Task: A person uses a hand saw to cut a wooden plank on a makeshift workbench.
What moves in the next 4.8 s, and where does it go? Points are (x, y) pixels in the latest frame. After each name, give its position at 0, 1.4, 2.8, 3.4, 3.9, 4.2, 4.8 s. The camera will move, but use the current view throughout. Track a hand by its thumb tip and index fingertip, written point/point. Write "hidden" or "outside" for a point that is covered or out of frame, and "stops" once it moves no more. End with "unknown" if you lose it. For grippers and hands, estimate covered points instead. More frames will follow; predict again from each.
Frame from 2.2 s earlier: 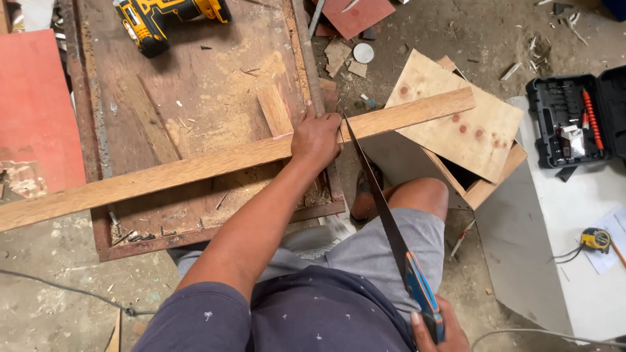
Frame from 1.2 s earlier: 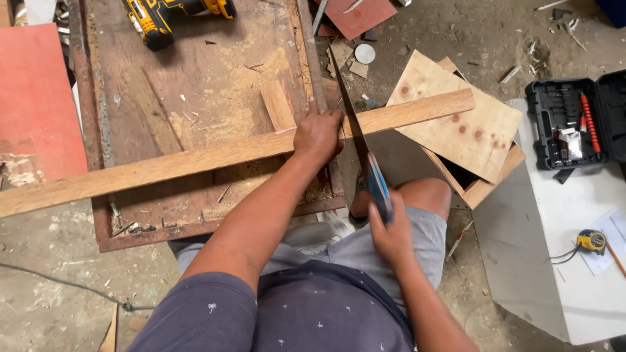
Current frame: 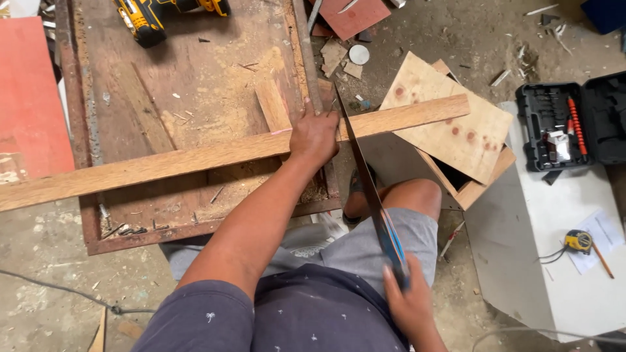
hand saw with blue handle: (379, 210) (356, 128) (359, 153) (386, 244) (362, 170) (382, 229) (376, 212)
right hand: (386, 268)/(396, 253) (361, 182)/(368, 170) (365, 205)/(374, 197) (393, 304)/(405, 286) (370, 225)/(378, 211) (393, 286)/(400, 272) (383, 270)/(391, 253)

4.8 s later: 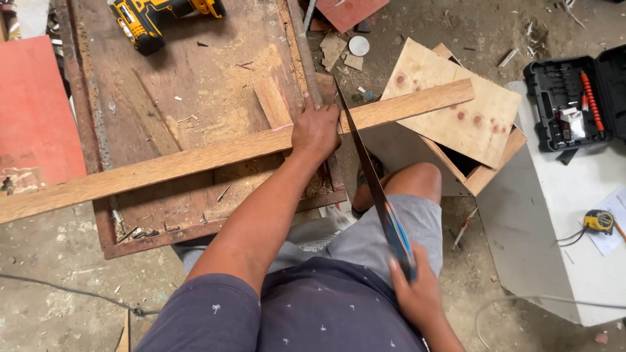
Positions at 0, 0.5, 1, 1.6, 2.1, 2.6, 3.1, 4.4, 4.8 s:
hand saw with blue handle: (381, 202) (352, 115) (394, 227) (383, 204) (350, 116) (391, 229) (365, 158) (362, 140) (389, 221)
left hand: (322, 133)/(334, 118) (330, 133)/(330, 118) (335, 137)/(333, 118) (325, 129)/(336, 118) (327, 136)/(337, 110) (326, 133)/(335, 130) (330, 134)/(330, 118) (319, 131)/(335, 117) (327, 129)/(334, 124)
right hand: (392, 260)/(399, 242) (360, 170)/(370, 157) (405, 294)/(417, 274) (394, 265)/(401, 250) (361, 169)/(368, 159) (404, 287)/(411, 276) (374, 214)/(383, 199) (371, 194)/(377, 188) (399, 283)/(408, 267)

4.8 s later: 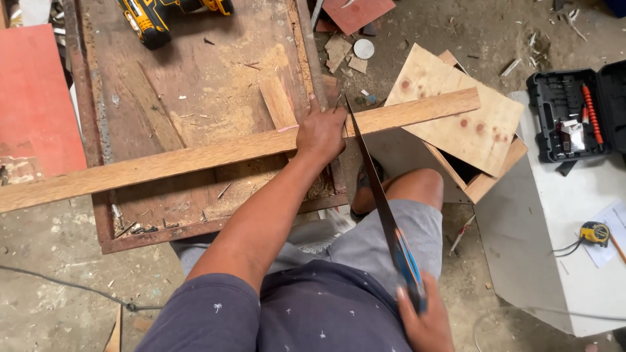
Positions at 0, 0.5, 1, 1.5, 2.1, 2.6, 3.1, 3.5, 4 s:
hand saw with blue handle: (390, 226) (358, 123) (392, 231) (369, 162) (357, 122) (393, 233) (357, 123) (358, 119) (397, 237)
left hand: (332, 131)/(339, 127) (336, 137)/(335, 123) (339, 143)/(339, 124) (331, 136)/(334, 123) (335, 142)/(341, 118) (328, 135)/(338, 133) (331, 140)/(336, 128) (338, 142)/(339, 123) (329, 135)/(343, 129)
right hand: (399, 288)/(408, 273) (368, 173)/(374, 162) (401, 293)/(414, 278) (377, 212)/(384, 204) (365, 175)/(373, 166) (405, 294)/(414, 281) (364, 177)/(371, 164) (362, 173)/(370, 158) (408, 294)/(414, 270)

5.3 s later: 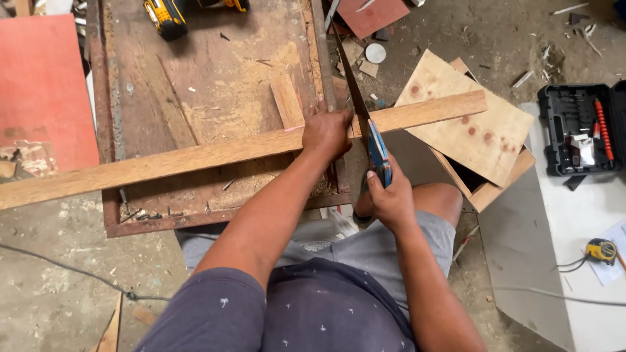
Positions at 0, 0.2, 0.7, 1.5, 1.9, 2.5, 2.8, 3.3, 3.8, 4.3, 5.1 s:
hand saw with blue handle: (366, 123) (383, 189) (372, 150) (376, 166) (390, 216) (367, 133) (397, 237) (364, 127) (399, 246) (376, 172) (370, 143)
left hand: (342, 138)/(344, 123) (341, 136)/(345, 124) (338, 135)/(343, 123) (344, 140)/(350, 120) (338, 136)/(351, 124) (341, 138)/(345, 125) (339, 133)/(347, 125) (339, 134)/(346, 124) (338, 129)/(346, 134) (341, 128)/(354, 113) (337, 137)/(343, 124)
right hand: (371, 176)/(380, 152) (391, 245)/(402, 221) (377, 205)/(389, 186) (383, 221)/(391, 199) (399, 277)/(407, 251) (374, 186)/(382, 161) (401, 299)/(414, 270) (373, 181)/(379, 157) (408, 308)/(419, 283) (383, 229)/(392, 203) (373, 197)/(383, 174)

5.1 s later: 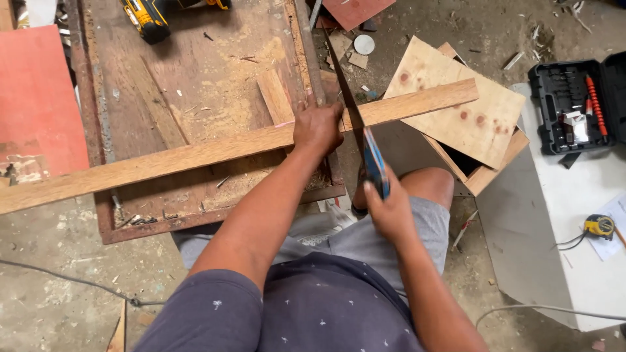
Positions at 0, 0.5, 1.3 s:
hand saw with blue handle: (360, 132) (371, 172) (378, 190)
right hand: (367, 185)/(375, 162) (379, 225)/(390, 203) (388, 249)/(398, 229)

